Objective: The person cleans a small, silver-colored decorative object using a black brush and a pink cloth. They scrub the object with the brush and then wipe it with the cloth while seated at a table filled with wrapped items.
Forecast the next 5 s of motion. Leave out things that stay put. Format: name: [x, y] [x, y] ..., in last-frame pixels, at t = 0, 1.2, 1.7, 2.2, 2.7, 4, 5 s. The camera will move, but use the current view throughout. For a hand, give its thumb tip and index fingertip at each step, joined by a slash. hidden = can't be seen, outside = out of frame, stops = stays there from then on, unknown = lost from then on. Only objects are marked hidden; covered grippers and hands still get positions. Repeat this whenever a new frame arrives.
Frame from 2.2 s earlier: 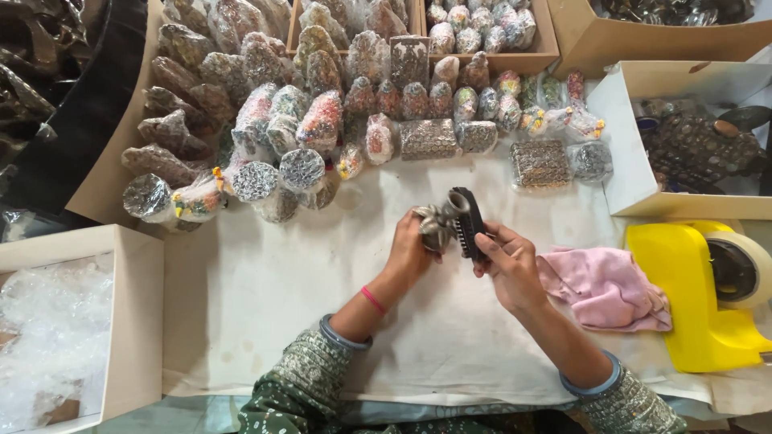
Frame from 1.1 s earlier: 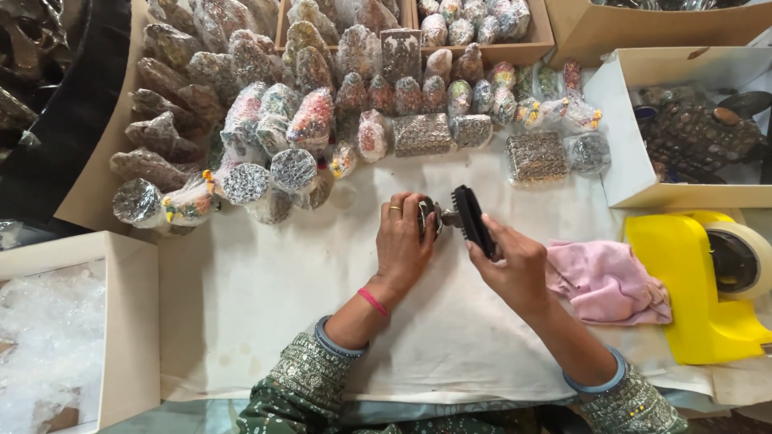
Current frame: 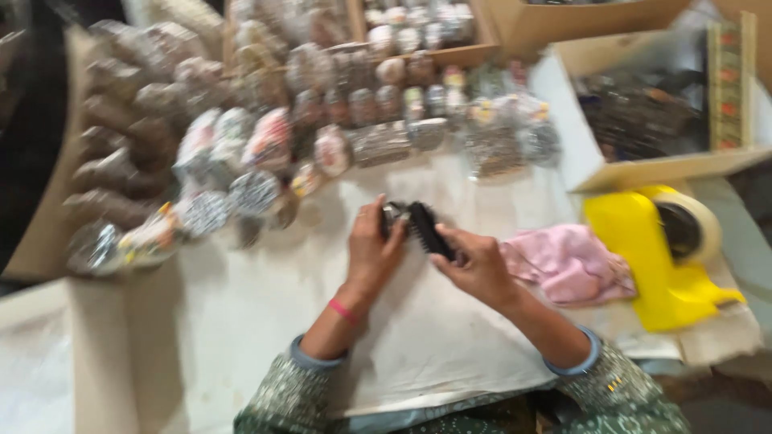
small silver flower-shaped candle holder: [396, 216] [412, 246] [376, 221] [395, 224] [386, 227] [390, 215] [418, 225]
black scrubbing brush: [432, 233] [441, 221] [419, 242] [405, 242] [440, 221] [435, 219] [442, 213]
left hand: [400, 222]/[382, 196] [402, 225]/[415, 239] [382, 217]/[390, 212] [384, 211]/[400, 221] [380, 217]/[392, 227] [384, 213]/[399, 213] [408, 241]/[392, 202]
right hand: [433, 256]/[440, 226] [447, 246]/[448, 209] [426, 268]/[428, 233] [416, 262]/[411, 238] [446, 241]/[448, 210] [437, 240]/[447, 209] [446, 231]/[451, 206]

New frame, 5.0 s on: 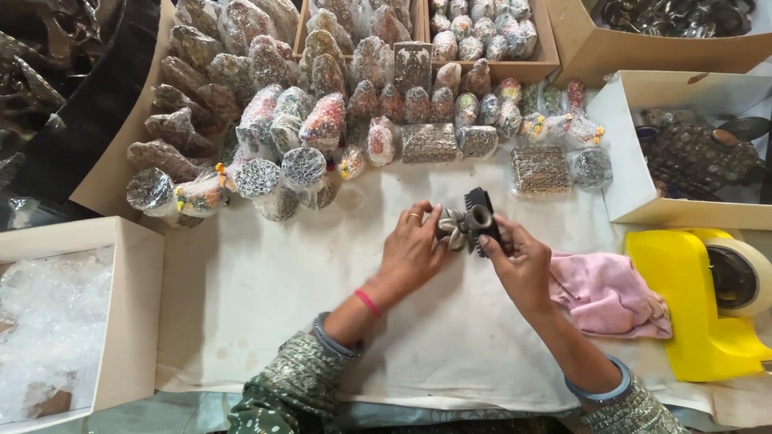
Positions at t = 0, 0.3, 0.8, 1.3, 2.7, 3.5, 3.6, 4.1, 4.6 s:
black scrubbing brush: [482, 221] [481, 216] [510, 216] [500, 219] [502, 208] [494, 211] [492, 213] [477, 240] [465, 223]
left hand: [443, 243]/[434, 202] [447, 257]/[450, 191] [451, 259]/[456, 213] [443, 265]/[462, 225] [430, 224]/[434, 198] [430, 223]/[438, 196] [434, 224]/[443, 196] [444, 232]/[458, 202] [447, 232]/[459, 202]
right hand: [484, 239]/[493, 215] [482, 238]/[497, 210] [506, 236]/[522, 212] [498, 237]/[513, 210] [499, 229]/[515, 201] [493, 233]/[508, 205] [490, 235]/[504, 206] [483, 265]/[485, 236] [465, 247]/[472, 218]

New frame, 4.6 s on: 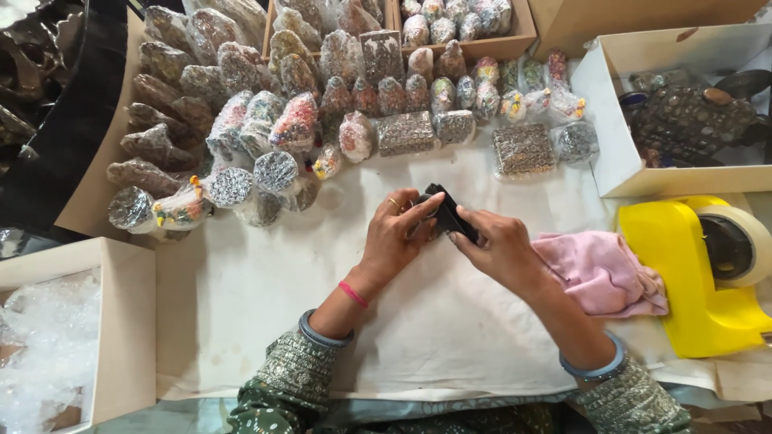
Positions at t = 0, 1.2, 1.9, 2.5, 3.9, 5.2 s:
black scrubbing brush: [451, 215] [459, 216] [455, 226] [457, 211] [462, 217] [471, 215]
left hand: [433, 225]/[441, 194] [434, 225]/[433, 186] [436, 213]/[422, 190] [436, 215]/[426, 189] [446, 226]/[431, 190] [443, 232]/[423, 195]
right hand: [453, 238]/[458, 209] [459, 235]/[467, 207] [452, 248]/[466, 226] [453, 234]/[469, 212] [461, 241]/[469, 208] [472, 231]/[481, 202]

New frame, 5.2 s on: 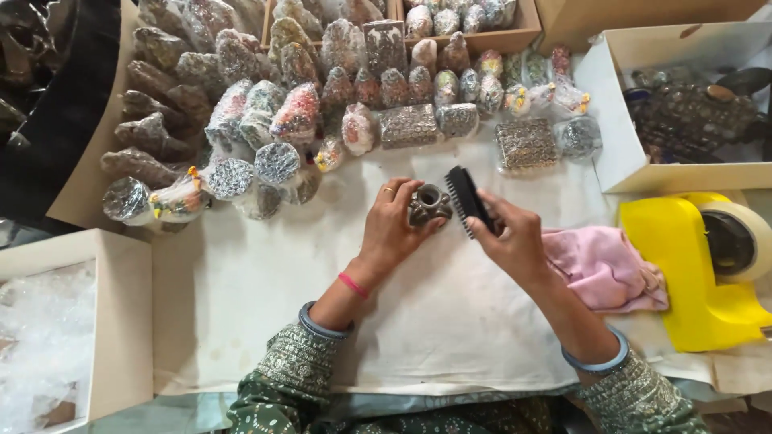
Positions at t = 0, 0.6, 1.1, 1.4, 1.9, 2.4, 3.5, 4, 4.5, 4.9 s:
black scrubbing brush: [469, 203] [478, 215] [461, 198] [466, 216] [468, 209] [468, 205] [468, 203] [462, 188] [480, 190] [464, 199]
left hand: [441, 220]/[421, 182] [430, 230]/[431, 195] [429, 221]/[427, 190] [416, 220]/[425, 176] [438, 226]/[417, 183] [420, 223]/[414, 175] [431, 222]/[425, 188] [432, 220]/[420, 190] [434, 212]/[420, 180] [440, 218]/[429, 179]
right hand: [470, 220]/[480, 190] [479, 233]/[483, 203] [463, 217]/[471, 184] [467, 238]/[470, 203] [468, 229]/[475, 196] [469, 223]/[478, 192] [469, 224]/[476, 191] [462, 208]/[471, 176] [482, 212]/[496, 179] [468, 219]/[473, 190]

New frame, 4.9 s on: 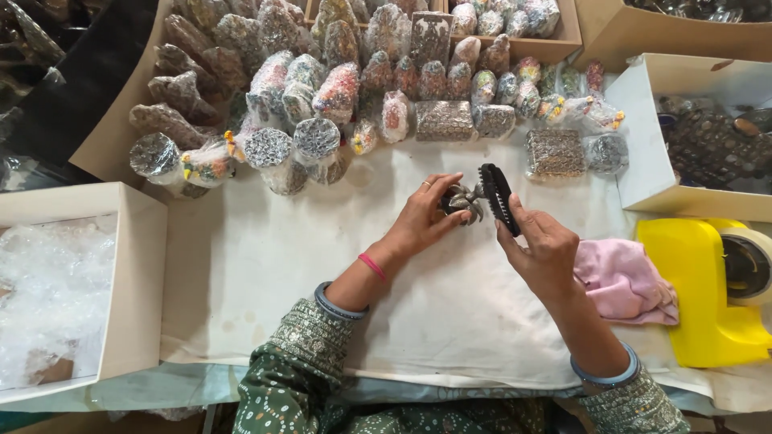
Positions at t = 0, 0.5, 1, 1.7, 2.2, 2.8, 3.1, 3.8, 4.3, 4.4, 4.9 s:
small silver flower-shaped candle holder: [463, 201] [470, 201] [470, 202] [465, 199] [471, 200] [452, 199] [459, 192] [453, 198] [451, 191] [452, 192] [452, 186]
black scrubbing brush: [499, 200] [508, 208] [491, 218] [492, 223] [492, 188] [485, 221] [488, 208] [477, 213] [489, 217] [490, 216] [483, 237]
left hand: [469, 217]/[462, 176] [468, 225]/[458, 168] [465, 225]/[458, 170] [454, 196]/[451, 167] [476, 215]/[469, 173] [452, 186]/[433, 193] [454, 195]/[448, 160] [459, 192]/[433, 193] [460, 190]/[436, 178] [458, 196]/[443, 167] [455, 185]/[434, 185]
right hand: [500, 220]/[511, 191] [503, 231]/[518, 204] [490, 238]/[500, 213] [496, 247]/[501, 217] [492, 208]/[501, 181] [481, 246]/[492, 216] [487, 230]/[497, 203] [472, 235]/[486, 209] [489, 239]/[501, 211] [489, 238]/[500, 209] [484, 257]/[490, 230]

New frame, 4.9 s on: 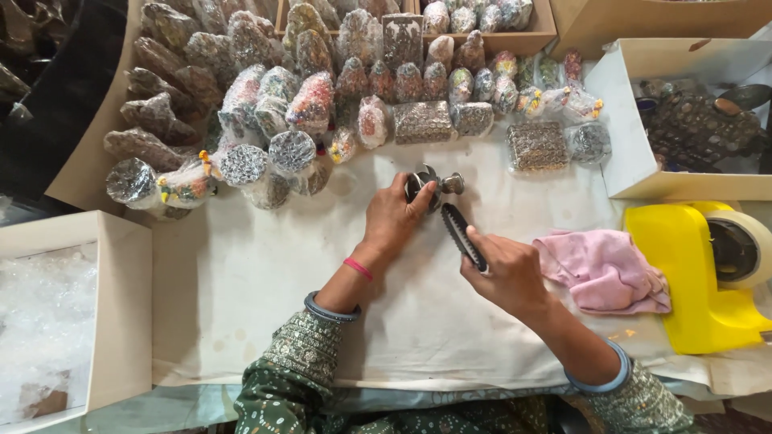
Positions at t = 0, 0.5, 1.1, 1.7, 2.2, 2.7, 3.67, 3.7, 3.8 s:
black scrubbing brush: [463, 236] [474, 225] [460, 229] [493, 204] [482, 216] [510, 202] stops
left hand: [433, 186]/[414, 188] [422, 179]/[413, 194] [417, 177]/[411, 194] [407, 182]/[427, 193] [412, 182]/[422, 182] [396, 178]/[416, 191] [406, 181]/[426, 192] stops
right hand: [466, 256]/[469, 229] [477, 247]/[482, 214] [467, 254]/[466, 220] [494, 227]/[507, 195] [498, 231]/[491, 210] [516, 220]/[525, 190] [509, 211]/[519, 186] stops

